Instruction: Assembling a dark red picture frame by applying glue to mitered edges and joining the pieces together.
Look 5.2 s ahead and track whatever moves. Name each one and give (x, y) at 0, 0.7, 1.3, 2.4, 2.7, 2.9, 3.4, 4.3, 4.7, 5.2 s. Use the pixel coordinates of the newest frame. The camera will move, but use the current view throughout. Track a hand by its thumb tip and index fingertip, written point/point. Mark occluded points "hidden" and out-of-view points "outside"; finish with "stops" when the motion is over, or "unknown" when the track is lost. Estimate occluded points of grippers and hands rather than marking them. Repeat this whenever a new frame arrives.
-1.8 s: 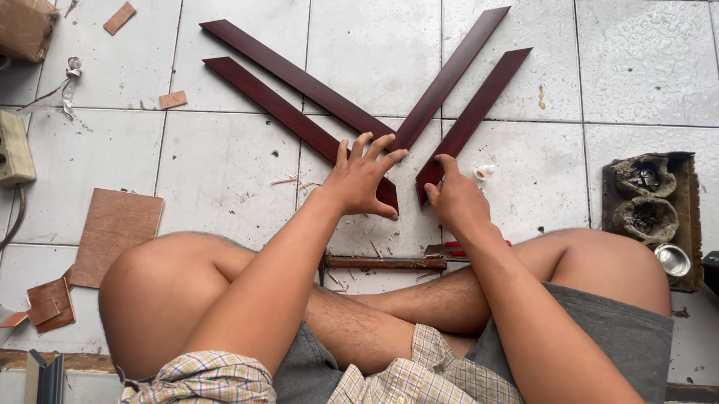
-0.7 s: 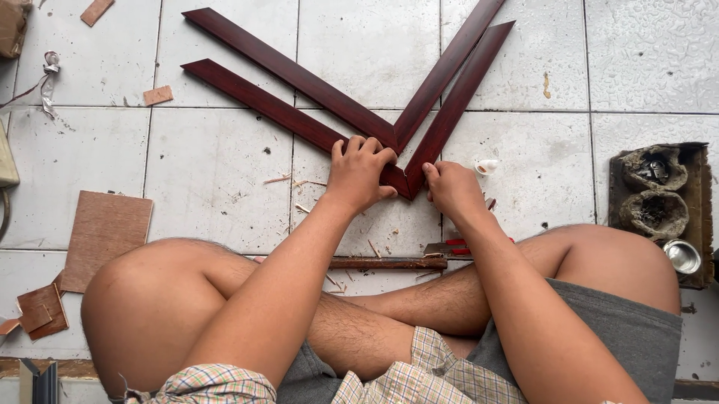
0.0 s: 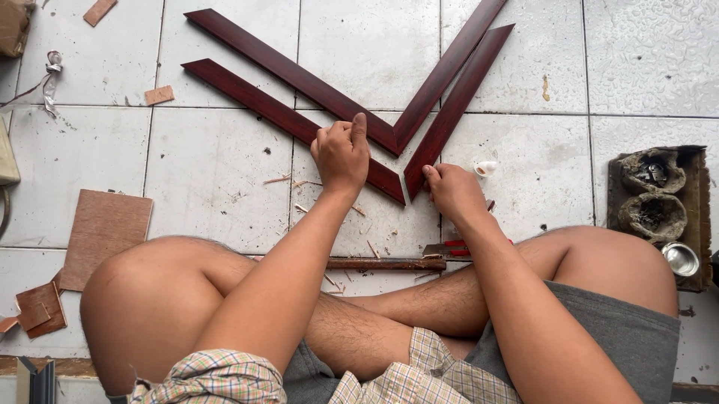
crumpled white and maroon rag: (489, 205) (489, 205) (489, 205) (489, 205) (489, 205) (489, 205) (489, 205) (469, 193) stops
left hand: (359, 116)/(363, 154) (392, 193)/(393, 162) (393, 195)/(397, 165) (393, 191)/(397, 162) (392, 192)/(397, 163) (393, 192)/(396, 163) (389, 186)/(406, 152) (390, 186)/(414, 169) stops
right hand: (429, 170)/(429, 192) (424, 169)/(425, 196) (418, 172)/(425, 198) (411, 175)/(423, 199) (412, 175)/(425, 198) (412, 175)/(424, 199) (412, 176)/(420, 200) (416, 185)/(412, 200) (416, 184)/(414, 199) (419, 192)/(416, 202)

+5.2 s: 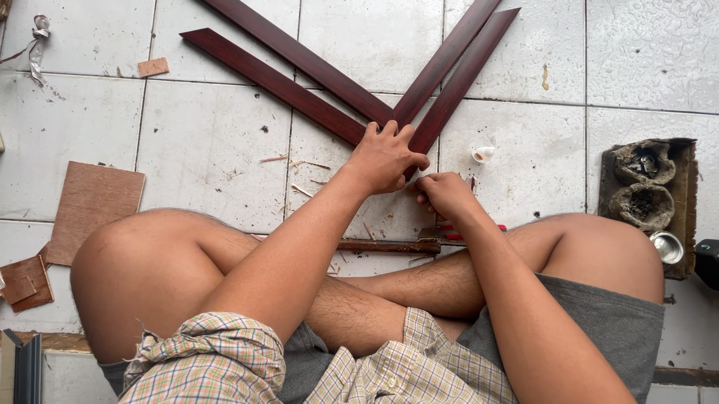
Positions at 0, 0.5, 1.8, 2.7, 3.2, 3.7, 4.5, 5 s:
small white glue bottle: (483, 154) (483, 154) (483, 154) (431, 200) (424, 198) stops
crumpled white and maroon rag: (471, 183) (471, 184) hidden (520, 186) stops
right hand: (422, 184)/(418, 194) (420, 182)/(413, 189) (458, 184)/(454, 183) (432, 214)/(440, 205) (427, 210)/(437, 206) stops

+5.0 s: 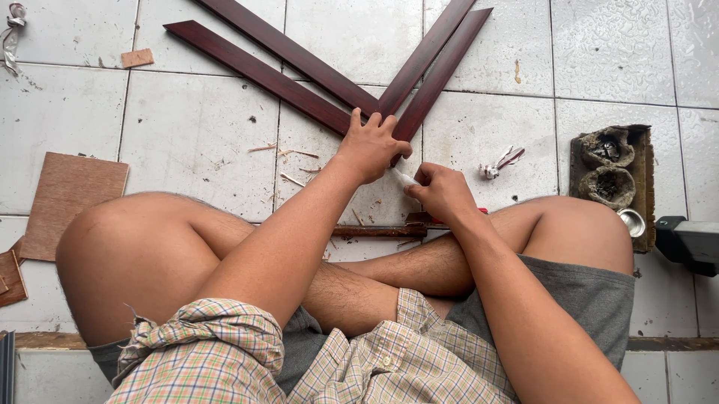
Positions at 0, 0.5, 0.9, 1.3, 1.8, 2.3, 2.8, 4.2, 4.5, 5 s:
small white glue bottle: (406, 181) (406, 181) (415, 179) (456, 144) stops
left hand: (384, 161)/(401, 153) (384, 162)/(399, 154) (384, 161)/(399, 155) (386, 159)/(400, 153) (385, 160)/(400, 154) (387, 158)/(402, 153) (385, 157)/(402, 152) (396, 112)/(367, 134) (372, 162)/(381, 131) (379, 159)/(387, 134)
right hand: (411, 192)/(417, 191) (411, 192)/(416, 191) (420, 190)/(426, 186) (452, 154)/(463, 143) (473, 161)/(489, 138) (395, 173)/(412, 170) (417, 170)/(420, 164) (432, 153)/(424, 156) (426, 151)/(420, 157) (396, 152)/(397, 164)

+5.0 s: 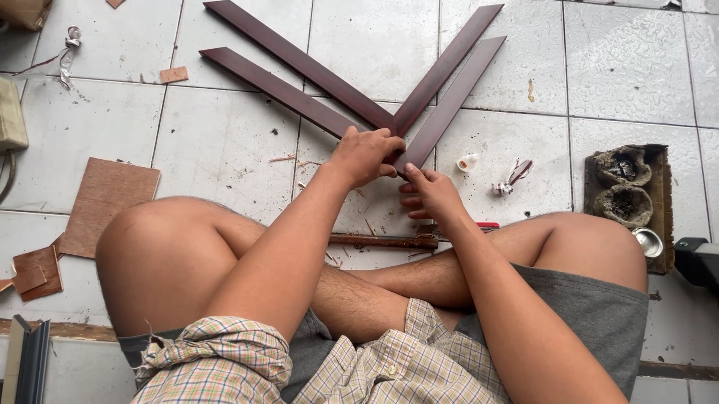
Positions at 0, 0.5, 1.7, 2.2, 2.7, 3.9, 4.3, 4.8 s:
dark red mitered frame strip: (303, 104) (302, 118) (347, 68) (359, 40) (369, 44) (373, 52) (356, 46) (368, 41)
dark red mitered frame strip: (452, 102) (453, 118) (584, 104) (595, 226) (571, 234) (544, 267) (483, 285) (470, 289)
small white glue bottle: (467, 162) (467, 162) (467, 162) (467, 162) (467, 162) (467, 162) (467, 162) (476, 146)
left hand: (392, 172)/(400, 148) (390, 187)/(398, 165) (388, 156)/(378, 126) (394, 166)/(367, 96) (406, 180)/(411, 136) (395, 182)/(405, 139) (398, 174)/(391, 142) (399, 178)/(397, 144)
right hand: (408, 166)/(410, 177) (433, 177)/(418, 168) (427, 178)/(424, 159) (415, 184)/(421, 154) (411, 184)/(419, 149) (402, 189)/(410, 153) (513, 156)/(517, 134) (469, 151)/(468, 148)

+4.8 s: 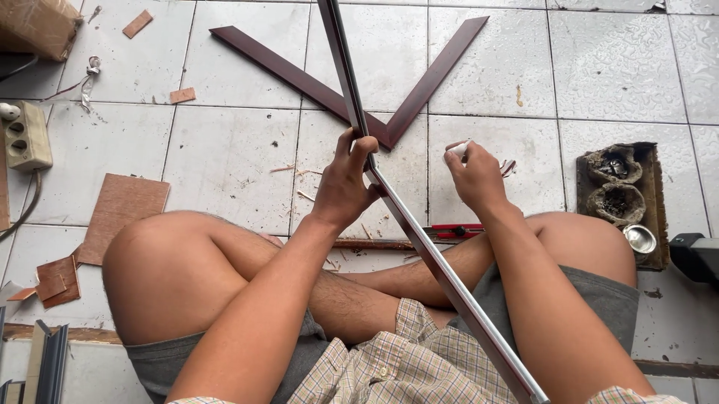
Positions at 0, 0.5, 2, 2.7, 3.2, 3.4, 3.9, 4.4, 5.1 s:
dark red mitered frame strip: (343, 62) (388, 68) (393, 73) (393, 76) (392, 75) (391, 70) (383, 65) (368, 65) (370, 65)
dark red mitered frame strip: (452, 286) (437, 298) (437, 296) (439, 297) (439, 297) (441, 294) (450, 291) (458, 287) (456, 287)
small white glue bottle: (457, 150) (425, 184) (414, 185) (414, 185) (413, 186) (427, 176) (438, 150) (428, 161) (427, 162)
left hand: (382, 184)/(374, 151) (377, 187)/(387, 166) (378, 187)/(391, 165) (379, 187)/(392, 165) (378, 187)/(391, 165) (378, 185)/(390, 165) (377, 183)/(387, 160) stops
right hand: (450, 155)/(451, 153) (416, 196)/(411, 186) (403, 196)/(411, 197) (401, 195)/(415, 205) (401, 195)/(412, 201) (421, 181)/(421, 188) (430, 159)/(427, 145) (421, 172)/(422, 158) (418, 172)/(419, 157)

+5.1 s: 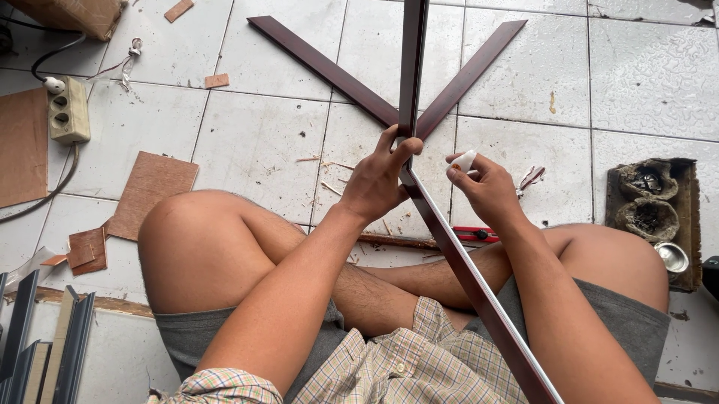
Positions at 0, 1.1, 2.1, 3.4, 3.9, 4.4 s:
dark red mitered frame strip: (411, 62) (379, 59) (336, 59) stops
dark red mitered frame strip: (479, 292) (465, 277) (352, 284) stops
small white glue bottle: (463, 162) (457, 167) (453, 174) stops
right hand: (448, 173)/(450, 158) (447, 180)/(441, 164) (443, 182)/(441, 183) (442, 179)/(442, 183) (452, 176)/(451, 179) (447, 178)/(447, 181)

